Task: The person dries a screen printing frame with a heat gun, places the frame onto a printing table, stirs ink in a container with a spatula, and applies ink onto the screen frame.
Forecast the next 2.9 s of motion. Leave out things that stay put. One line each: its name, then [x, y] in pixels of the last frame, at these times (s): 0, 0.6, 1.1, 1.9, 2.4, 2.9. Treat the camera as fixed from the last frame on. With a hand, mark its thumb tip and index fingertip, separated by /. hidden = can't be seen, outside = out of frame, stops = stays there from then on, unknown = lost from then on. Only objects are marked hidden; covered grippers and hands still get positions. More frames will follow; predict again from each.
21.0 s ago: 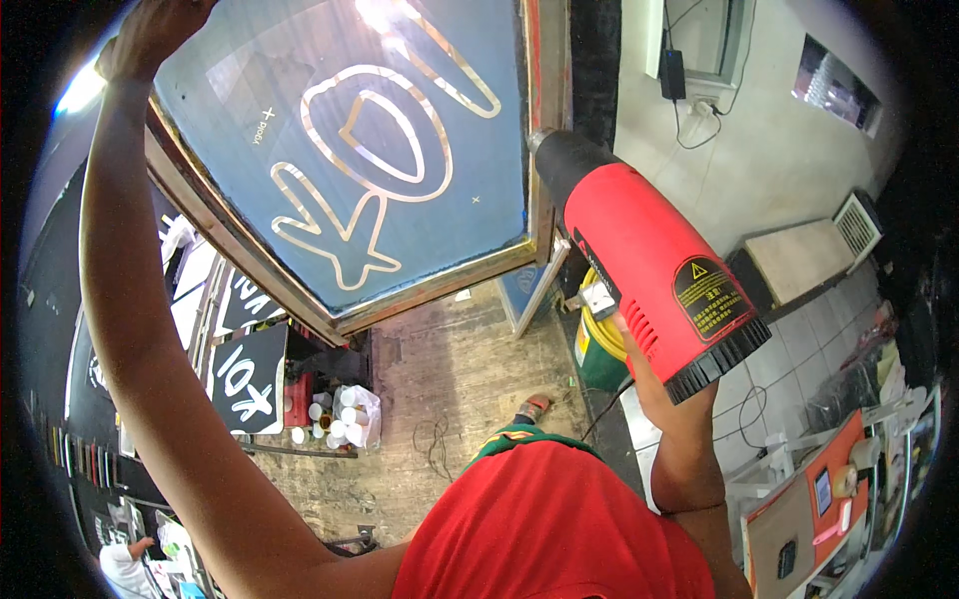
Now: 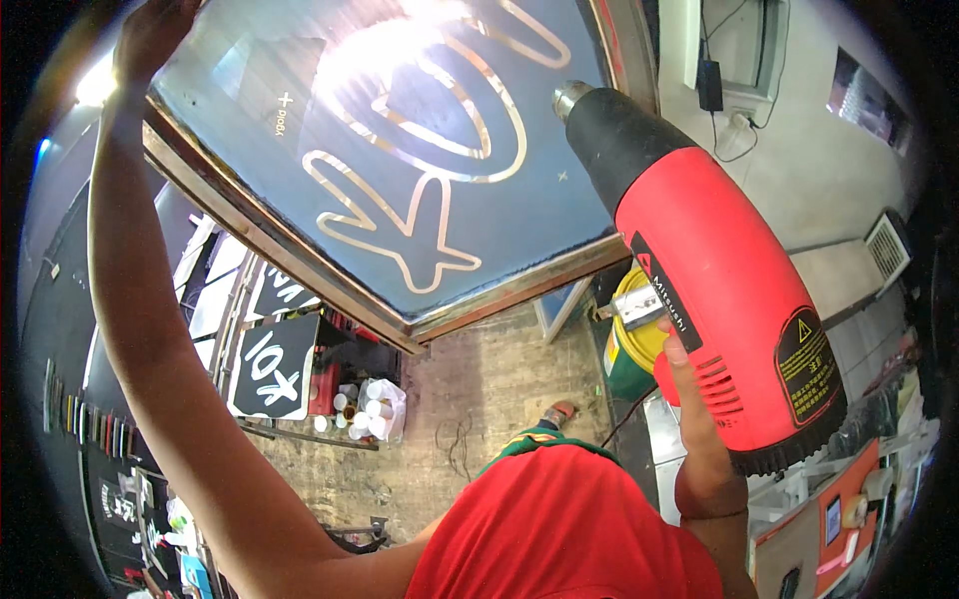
wooden screen printing frame with blue mesh: [402, 142] [624, 221] [691, 291] [732, 304] [740, 324] [752, 351]
red and black heat gun: [704, 270] [828, 430] [785, 507] [775, 536] [773, 548] [774, 558]
left hand: outside [581, 109]/[541, 80] [691, 242]/[686, 205] [797, 211]/[818, 211] [795, 265]/[781, 256] [755, 284]/[784, 253]
right hand: [649, 350]/[668, 314] [796, 450]/[812, 434] [760, 521]/[777, 514] [744, 546]/[759, 544] [745, 560]/[760, 555] [744, 566]/[759, 564]

